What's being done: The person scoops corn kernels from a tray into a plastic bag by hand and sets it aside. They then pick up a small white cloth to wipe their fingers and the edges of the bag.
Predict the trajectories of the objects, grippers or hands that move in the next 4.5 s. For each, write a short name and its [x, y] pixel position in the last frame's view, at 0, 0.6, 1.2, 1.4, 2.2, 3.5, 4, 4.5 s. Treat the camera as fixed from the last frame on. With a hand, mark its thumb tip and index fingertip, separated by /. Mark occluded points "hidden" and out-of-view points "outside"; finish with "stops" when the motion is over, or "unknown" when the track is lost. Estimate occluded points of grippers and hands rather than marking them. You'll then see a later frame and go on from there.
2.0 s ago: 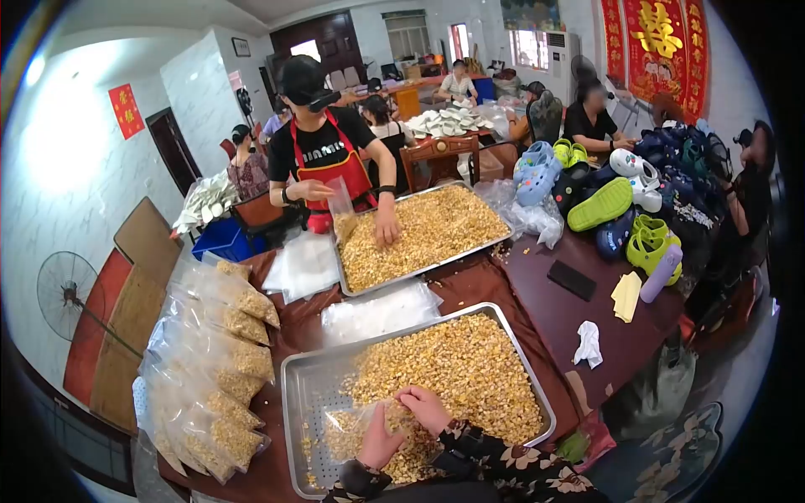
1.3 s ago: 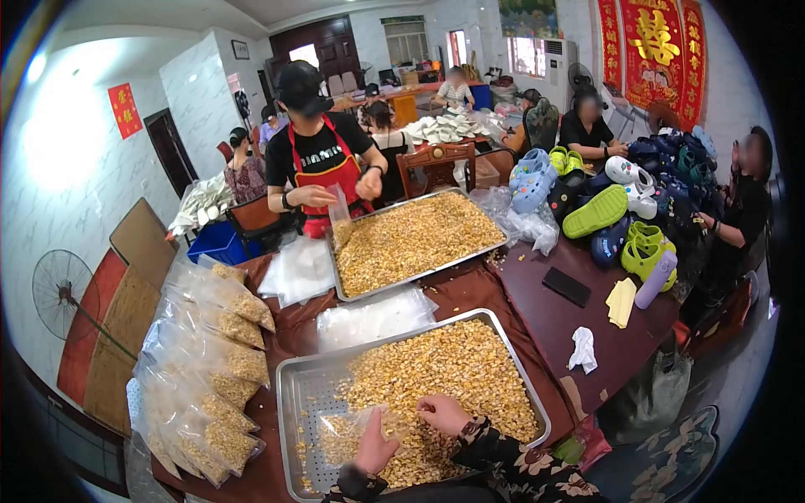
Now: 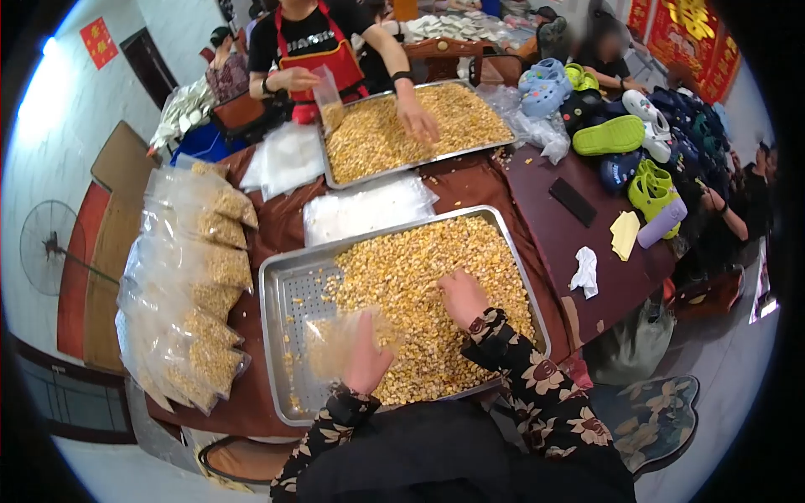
right hand: [446, 296]/[444, 285] [396, 315]/[390, 312] [427, 316]/[424, 296] [428, 335]/[425, 311] [432, 309]/[428, 291] [413, 309]/[411, 302] [426, 283]/[422, 263] [404, 320]/[401, 314]

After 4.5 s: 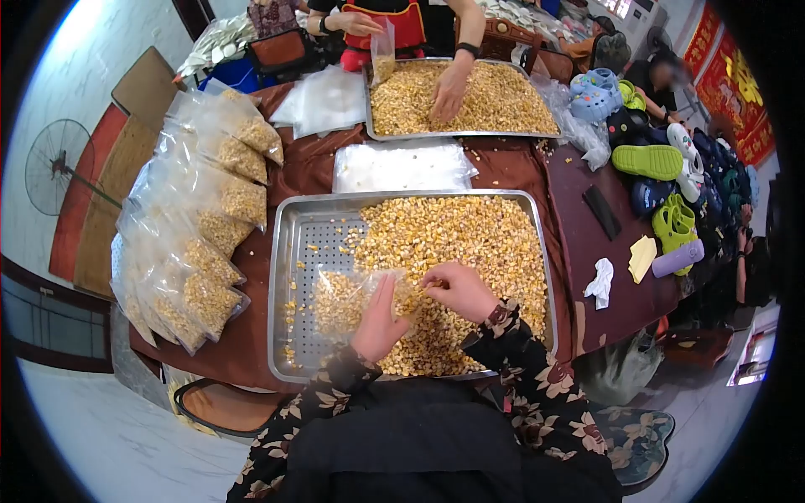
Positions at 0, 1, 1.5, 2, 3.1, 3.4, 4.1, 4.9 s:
clear plastic bag of corn kernels: [350, 302] [352, 300] [354, 305] [350, 306] [340, 308] [332, 311] [327, 304] [339, 302]
left hand: [406, 318]/[389, 276] [400, 319]/[391, 275] [404, 324]/[398, 280] [403, 324]/[392, 279] [401, 333]/[393, 286] [385, 333]/[381, 286] [381, 332]/[377, 285] [397, 332]/[391, 285]
right hand: [431, 288]/[428, 282] [448, 317]/[448, 287] [429, 305]/[429, 295] [416, 313]/[413, 298] [399, 316]/[399, 306] [392, 321]/[389, 305] [520, 312]/[535, 305] [467, 279]/[481, 263]

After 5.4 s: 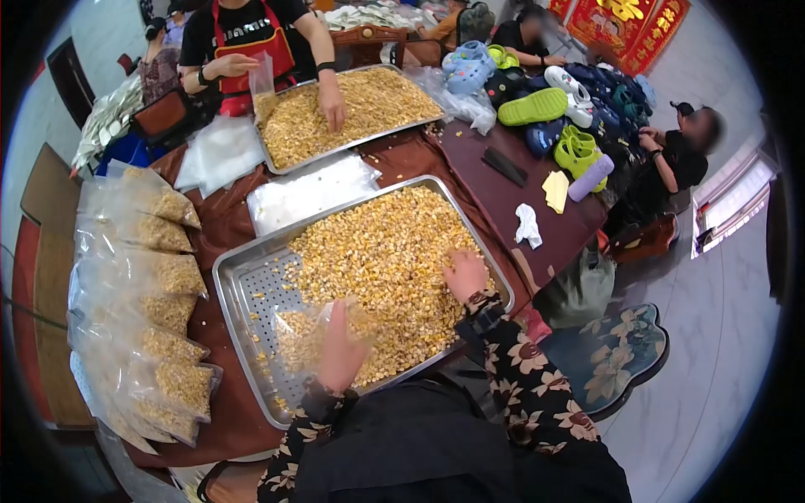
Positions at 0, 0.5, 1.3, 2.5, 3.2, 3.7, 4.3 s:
clear plastic bag of corn kernels: [308, 336] [302, 336] [272, 335] [300, 325] [333, 332] [298, 354] [285, 344]
left hand: [372, 338]/[343, 302] [367, 340]/[344, 302] [272, 358]/[256, 318] [348, 322]/[328, 284] [321, 336]/[332, 306] [265, 353]/[272, 311] [267, 355]/[268, 324]
right hand: [445, 268]/[452, 254] [395, 285]/[389, 287] [421, 272]/[411, 272] [360, 272]/[358, 287] [355, 275]/[355, 267] [315, 319]/[323, 315] [297, 312]/[308, 310]

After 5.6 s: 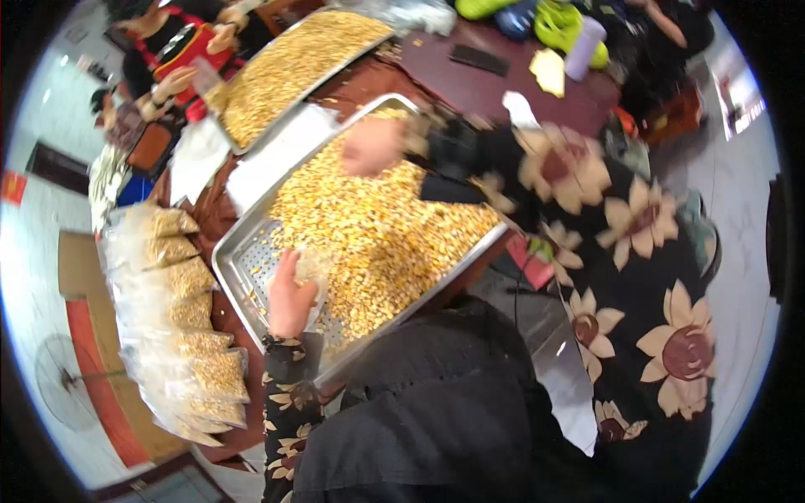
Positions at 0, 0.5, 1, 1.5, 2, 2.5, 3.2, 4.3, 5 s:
clear plastic bag of corn kernels: [309, 279] [279, 289] [279, 289] [278, 292] [278, 292] [280, 294] [288, 282] stops
left hand: [307, 285]/[296, 253] [325, 284]/[291, 248] stops
right hand: [454, 195]/[437, 183] [441, 197]/[446, 181] [326, 240]/[328, 240] [376, 233]/[364, 193] [344, 236]/[344, 228] [358, 243]/[344, 205] [336, 240]/[334, 237] [357, 223]/[357, 222] [389, 235]/[386, 196]

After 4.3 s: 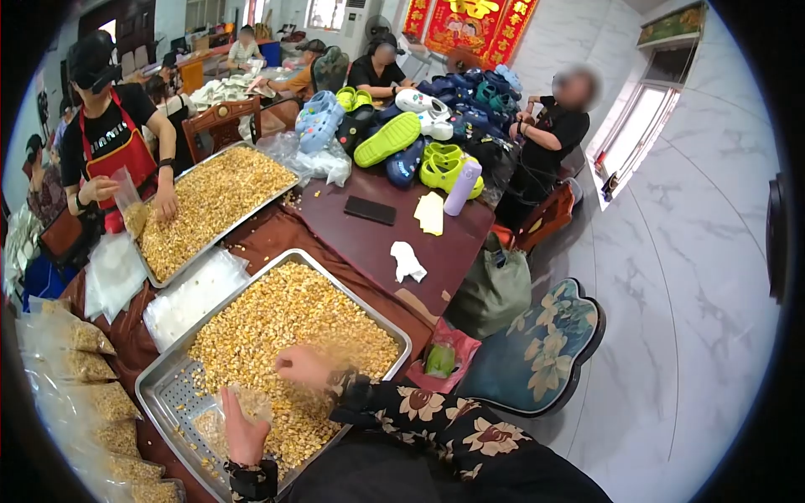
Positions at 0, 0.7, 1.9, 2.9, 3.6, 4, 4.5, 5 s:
right hand: [281, 371]/[280, 370] [308, 380]/[301, 347] [305, 383]/[302, 355] [256, 401]/[250, 390] [306, 374]/[307, 369] [274, 384]/[271, 378] [298, 375]/[296, 362] [294, 376]/[288, 367]

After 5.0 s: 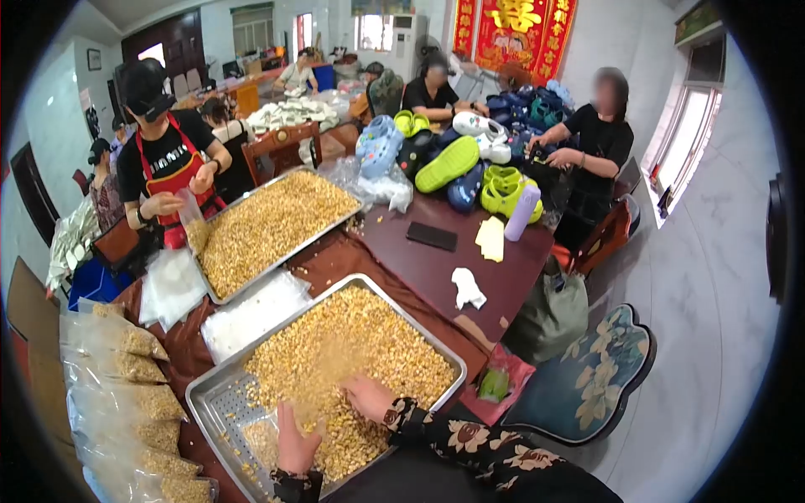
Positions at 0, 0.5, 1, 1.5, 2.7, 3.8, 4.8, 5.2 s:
clear plastic bag of corn kernels: [270, 437] [269, 437] [268, 435] [270, 440] [259, 440] [274, 439] [287, 429] [289, 430]
right hand: [348, 395]/[343, 387] [303, 414]/[300, 406] [379, 389]/[384, 368] [365, 389]/[363, 382] [415, 383]/[425, 368] [298, 427]/[299, 426] [355, 388]/[352, 383] [337, 392]/[336, 389]

